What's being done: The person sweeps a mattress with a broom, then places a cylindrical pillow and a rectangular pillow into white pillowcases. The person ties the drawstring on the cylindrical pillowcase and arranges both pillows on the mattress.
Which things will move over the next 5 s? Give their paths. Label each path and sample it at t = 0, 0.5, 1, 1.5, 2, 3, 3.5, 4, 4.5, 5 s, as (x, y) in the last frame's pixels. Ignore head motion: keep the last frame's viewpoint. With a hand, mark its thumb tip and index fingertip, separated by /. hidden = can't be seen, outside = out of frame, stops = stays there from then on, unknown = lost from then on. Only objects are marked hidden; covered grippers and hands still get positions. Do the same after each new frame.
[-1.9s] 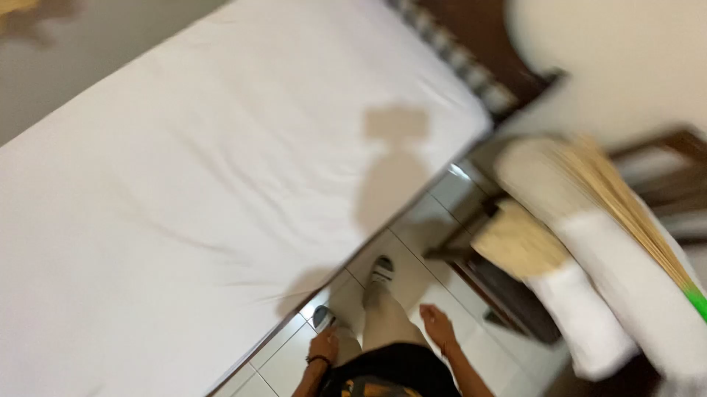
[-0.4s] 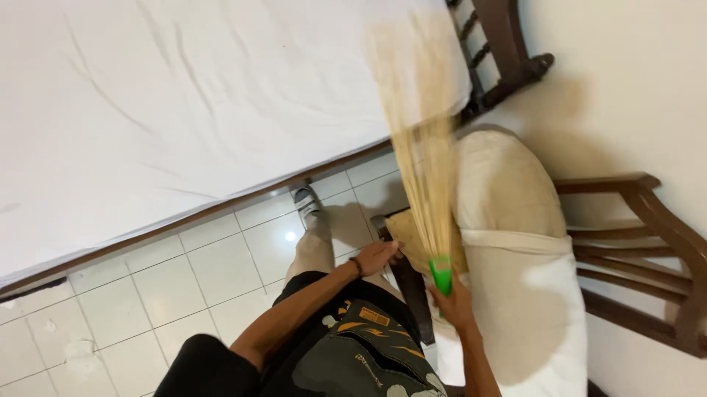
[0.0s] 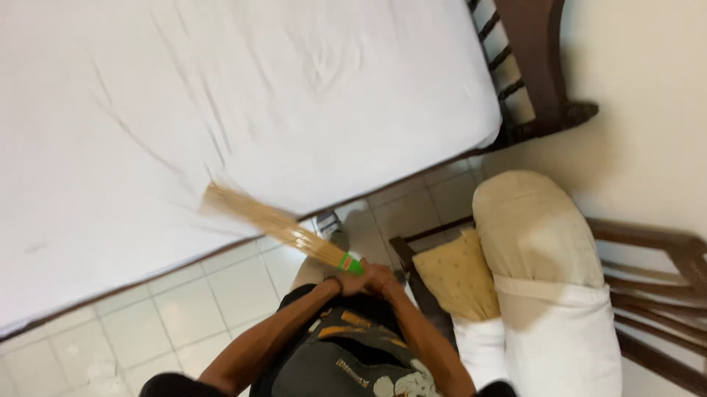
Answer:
straw broom with green handle: (287, 232) (283, 216) (276, 157) (263, 135) (268, 118) (234, 108) (289, 102) (307, 29) (266, 25) (197, 118)
left hand: (372, 273)/(369, 276) (377, 256)/(365, 254) (340, 191)/(347, 196) (345, 150)/(339, 153) (340, 151)/(340, 159) (339, 142)/(333, 150) (357, 149)/(338, 167) (343, 153)/(343, 162) (304, 155)/(299, 151) (291, 159)/(280, 168)
right hand: (366, 273)/(369, 262) (366, 250)/(366, 243) (351, 189)/(352, 173) (342, 155)/(337, 141) (346, 128)/(337, 119) (307, 100)/(297, 86) (350, 133)/(355, 121) (336, 131)/(344, 127) (309, 120)/(312, 119) (284, 157)/(277, 146)

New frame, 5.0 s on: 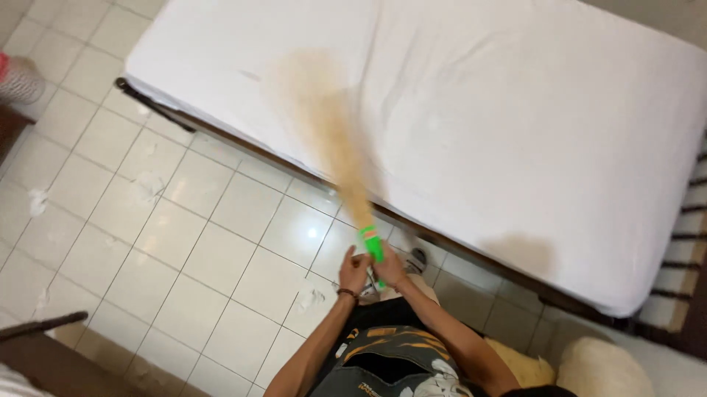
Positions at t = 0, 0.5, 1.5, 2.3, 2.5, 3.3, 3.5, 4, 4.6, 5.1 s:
straw broom with green handle: (346, 171) (271, 278) (253, 188) (389, 122) (218, 155) (302, 70) (480, 39) (324, 42) outside outside
left hand: (368, 254)/(352, 245) (354, 255)/(357, 258) (314, 209)/(314, 213) (303, 194)/(293, 178) (277, 186)/(265, 176) (323, 150)/(313, 146) (349, 134)/(337, 128) (355, 111)/(335, 110) (360, 87)/(345, 94) (353, 90)/(339, 97)
right hand: (368, 252)/(371, 238) (353, 238)/(356, 231) (295, 223)/(301, 225) (330, 150)/(330, 157) (286, 163)/(290, 167) (332, 137)/(336, 145) (415, 98)/(407, 106) (359, 107)/(359, 107) (398, 62)/(396, 73) (392, 33)/(396, 48)

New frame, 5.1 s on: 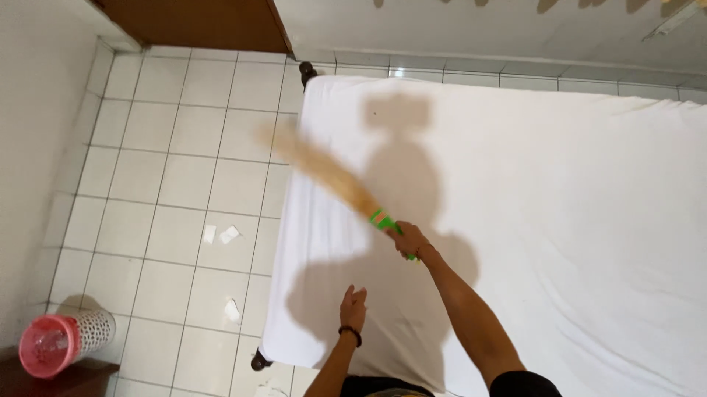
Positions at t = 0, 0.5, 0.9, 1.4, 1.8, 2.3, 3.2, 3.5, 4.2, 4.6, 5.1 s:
straw broom with green handle: (340, 187) (300, 311) (315, 296) (391, 210) (304, 307) (377, 268) (300, 301) (391, 232) (397, 238) (436, 221) (434, 231)
left hand: (364, 292)/(352, 290) (349, 313)/(335, 303) (344, 319)/(330, 308) (368, 344)/(356, 313) (369, 358)/(348, 329) (363, 327)/(344, 313) (342, 318)/(328, 300) (333, 312)/(325, 297) (292, 312)/(317, 303) (292, 314)/(316, 305) (296, 322)/(322, 319)
right hand: (386, 234)/(395, 242) (361, 327)/(369, 316) (363, 319)/(369, 313) (401, 289)/(401, 295) (363, 341)/(366, 334) (376, 322)/(378, 324) (348, 339)/(356, 340) (388, 301)/(387, 310) (378, 356)/(387, 345) (418, 320)/(435, 309) (397, 359)/(386, 341)

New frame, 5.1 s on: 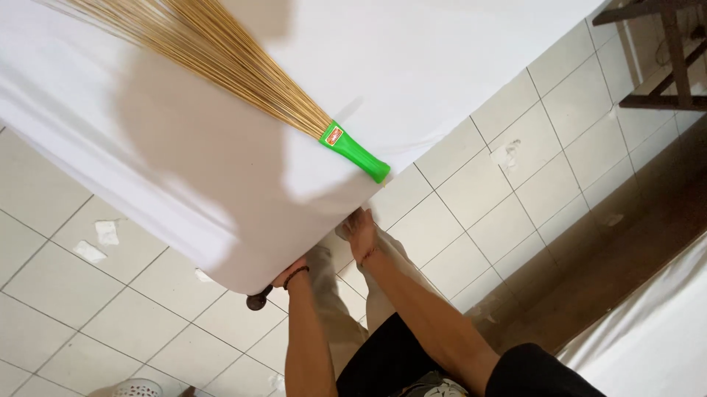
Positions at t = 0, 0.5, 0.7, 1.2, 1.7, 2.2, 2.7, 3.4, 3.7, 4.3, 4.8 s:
left hand: (273, 272)/(292, 246) (291, 278)/(309, 252) (298, 286)/(314, 259) (285, 278)/(274, 274) (258, 263)/(260, 252) (270, 237)/(267, 238) (256, 250)/(259, 240) (248, 200)/(262, 193) (291, 208)/(293, 203) (132, 133)/(142, 126) (116, 123)/(160, 134)
right hand: (370, 210)/(353, 205) (349, 206)/(325, 200) (338, 214)/(314, 210) (330, 230)/(309, 235) (350, 242)/(332, 244) (242, 276)/(232, 265) (254, 237)/(247, 218) (211, 236)/(219, 227) (188, 154)/(217, 152) (198, 159)/(224, 161) (181, 171)/(207, 169)

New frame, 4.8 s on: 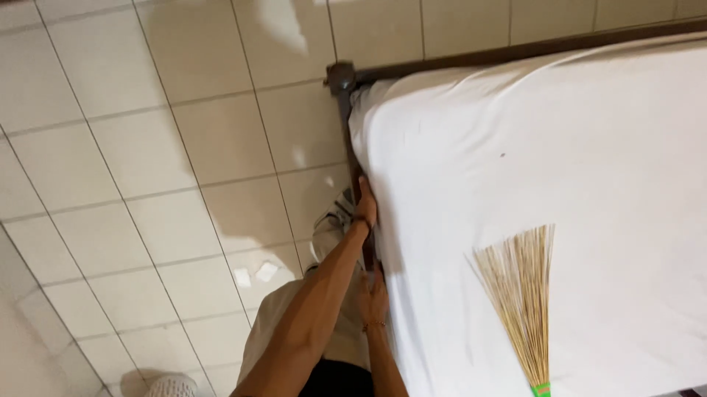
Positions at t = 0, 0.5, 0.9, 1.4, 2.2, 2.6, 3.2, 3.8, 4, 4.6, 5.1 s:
straw broom with green handle: (528, 329) (528, 329) (528, 329) (528, 329) (528, 329) (592, 370) (495, 216) (513, 316) (469, 295) outside outside
left hand: (362, 179)/(369, 194) (360, 158)/(359, 145) (412, 156)/(389, 164) (415, 202)/(412, 179) (413, 160)/(404, 146) (417, 182)/(401, 177) (423, 207)/(407, 206) (415, 240)/(402, 232) (409, 261)/(400, 252) outside/(448, 389) outside
right hand: (372, 257)/(380, 255) (364, 249)/(375, 244) (366, 230)/(381, 225) (380, 311)/(384, 301) (478, 384)/(503, 384) (476, 378)/(489, 384) (443, 251)/(453, 248) (444, 299)/(458, 296) (427, 314)/(444, 310) outside outside

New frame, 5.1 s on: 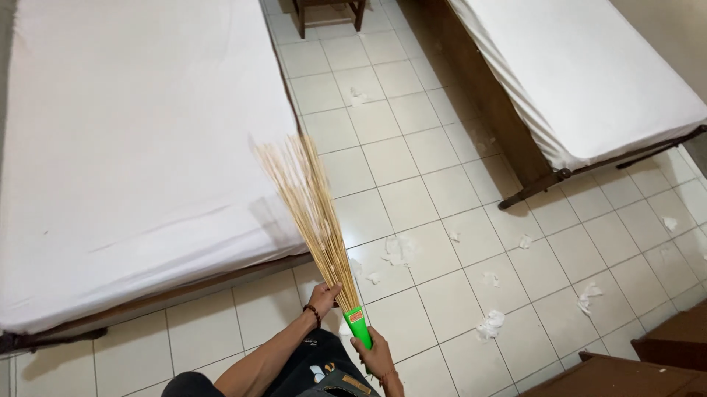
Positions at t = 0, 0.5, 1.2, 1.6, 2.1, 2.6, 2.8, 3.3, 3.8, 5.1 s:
straw broom with green handle: (328, 251) (379, 196) (342, 90) (324, 61) (297, 10) (238, 7) (223, 2) (187, 9) (187, 19) outside
left hand: (341, 283)/(346, 288) (382, 237)/(384, 244) (364, 145)/(367, 149) (354, 114)/(356, 118) (327, 72)/(331, 76) (281, 52)/(283, 54) (259, 39)/(263, 41) (225, 33)/(227, 36) (217, 50)/(217, 52) outside
right hand: (351, 339)/(357, 338) (394, 286)/(397, 287) (396, 158)/(398, 155) (388, 120)/(388, 119) (357, 65)/(357, 66) (319, 29)/(317, 29) (300, 8)/(297, 10) outside outside outside

